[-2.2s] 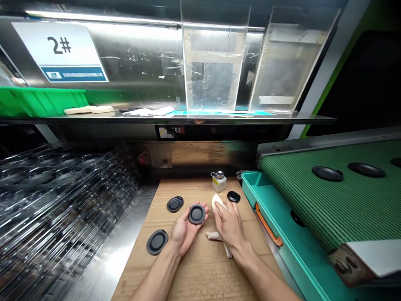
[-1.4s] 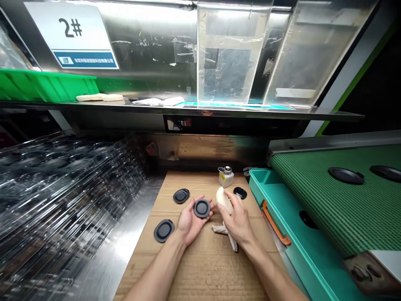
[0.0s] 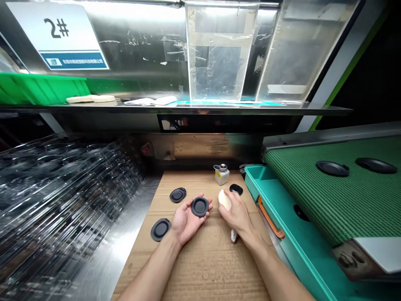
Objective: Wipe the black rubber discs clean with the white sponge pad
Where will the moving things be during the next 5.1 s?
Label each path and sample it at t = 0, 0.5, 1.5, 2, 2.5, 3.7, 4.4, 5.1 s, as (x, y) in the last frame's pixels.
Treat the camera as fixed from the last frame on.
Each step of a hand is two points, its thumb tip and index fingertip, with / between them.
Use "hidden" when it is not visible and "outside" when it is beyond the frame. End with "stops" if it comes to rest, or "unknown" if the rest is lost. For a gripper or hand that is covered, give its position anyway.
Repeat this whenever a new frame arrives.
white sponge pad: (224, 200) (224, 202) (204, 212) (213, 208) (215, 217) (225, 202) stops
left hand: (196, 199)/(203, 195) (208, 215)/(196, 190) (197, 200)/(205, 198) (194, 199)/(202, 197) (201, 201)/(209, 200) (214, 216)/(198, 190) (216, 219)/(205, 198) (202, 219)/(197, 203)
right hand: (223, 204)/(223, 191) (224, 206)/(224, 194) (207, 216)/(206, 198) (210, 212)/(210, 199) (210, 213)/(209, 210) (226, 200)/(224, 197) stops

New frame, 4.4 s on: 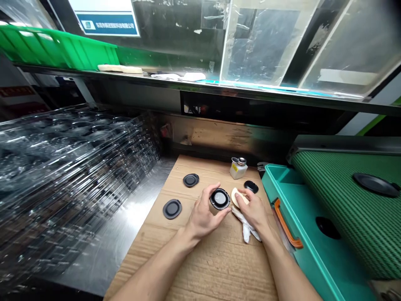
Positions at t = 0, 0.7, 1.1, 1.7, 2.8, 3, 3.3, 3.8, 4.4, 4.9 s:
black rubber disc: (219, 198) (208, 201) (192, 179) (193, 176) (190, 174) stops
black rubber disc: (376, 185) (376, 185) (376, 185) (376, 185) (393, 177) (389, 169) (219, 192) (221, 196) (216, 195) (221, 195)
white sponge pad: (238, 197) (237, 198) (237, 197) (237, 196) hidden hidden (243, 194) (213, 200) (216, 199) (221, 201)
left hand: (231, 211)/(222, 187) (214, 207)/(210, 191) (197, 183)/(192, 175) (195, 183)/(197, 168) outside/(382, 170) (387, 175)/(365, 170) (221, 181)/(225, 180) (215, 187)/(224, 184) stops

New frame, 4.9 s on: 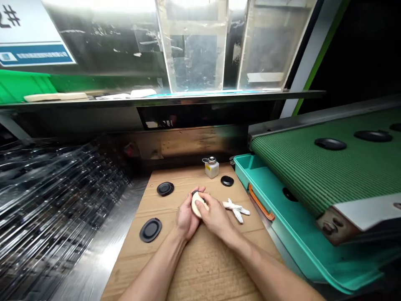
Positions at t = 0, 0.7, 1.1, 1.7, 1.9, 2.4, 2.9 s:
white sponge pad: (198, 204) (202, 213) (201, 203) (203, 210) (212, 210) (205, 203) (201, 193)
left hand: (191, 192)/(198, 186) (194, 193)/(200, 190) stops
right hand: (200, 200)/(199, 192) (201, 205)/(200, 203) (202, 201)/(199, 197) (205, 206)/(200, 205) (208, 208)/(204, 207) (205, 200)/(201, 197) (202, 192)/(202, 186)

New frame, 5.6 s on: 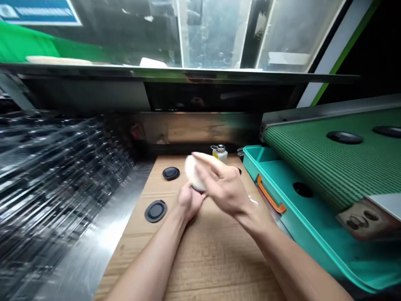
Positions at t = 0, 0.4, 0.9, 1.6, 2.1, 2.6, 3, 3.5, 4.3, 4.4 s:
white sponge pad: hidden (200, 186) (198, 188) (207, 179) (204, 184) (214, 186) (225, 183) (224, 184) stops
crumpled white cloth: (253, 201) (253, 201) (253, 201) (253, 201) (253, 201) (253, 201) (253, 201) (205, 194) (197, 207) (199, 193)

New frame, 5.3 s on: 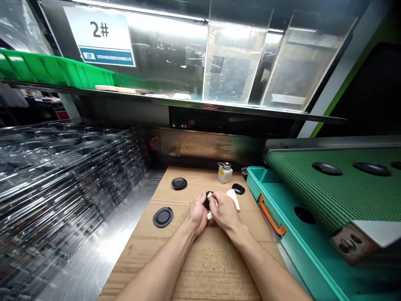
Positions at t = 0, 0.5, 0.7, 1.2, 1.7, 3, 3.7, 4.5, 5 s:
black rubber disc: (209, 201) (208, 201) (208, 200) (207, 199) (199, 194) (202, 192) (209, 191) (200, 192) (213, 198)
white sponge pad: (233, 198) (233, 198) (233, 198) (233, 198) hidden (223, 189) (221, 196) (227, 195) hidden
crumpled white cloth: (211, 207) (212, 206) (212, 203) (212, 206) (230, 228) (230, 228) (230, 228) (230, 228) (222, 213)
left hand: (206, 191)/(212, 191) (206, 192)/(211, 192) (207, 192)/(212, 191) (204, 191)/(211, 191) (193, 188)/(202, 187) (196, 186)/(205, 186) (218, 200)/(204, 175) (208, 198)/(197, 176) (222, 207)/(212, 181)
right hand: (214, 196)/(213, 199) (213, 197)/(212, 200) (212, 195)/(211, 197) (212, 200)/(211, 203) (225, 196)/(227, 201) (220, 193)/(218, 187) (218, 199)/(218, 194) (221, 209)/(221, 208) (216, 195)/(210, 196)

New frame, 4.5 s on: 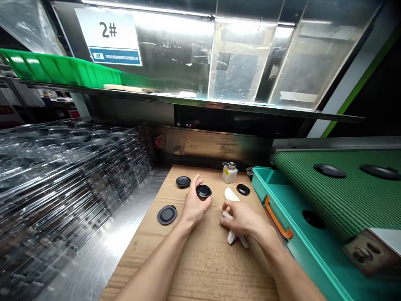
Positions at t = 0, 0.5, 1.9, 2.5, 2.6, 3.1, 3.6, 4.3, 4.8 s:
black rubber disc: (204, 191) (216, 199) (207, 192) (205, 187) (210, 191) (203, 188) (215, 191) (217, 195) (218, 196)
white sponge pad: (231, 196) hidden (221, 189) (219, 188) (212, 197) (224, 197) (226, 197) stops
crumpled white cloth: (234, 229) (225, 214) (233, 241) stops
left hand: (212, 198)/(201, 176) (225, 208)/(216, 181) (215, 199)/(205, 177) (207, 185)/(204, 180) (204, 185)/(210, 185) (196, 182)/(208, 183) (222, 199)/(207, 175) (224, 204)/(212, 177) (224, 205)/(213, 177)
right hand: (224, 210)/(225, 208) (220, 196)/(214, 196) (228, 198)/(223, 193) (218, 196)/(219, 185) (212, 203)/(211, 188) (223, 200)/(224, 193) stops

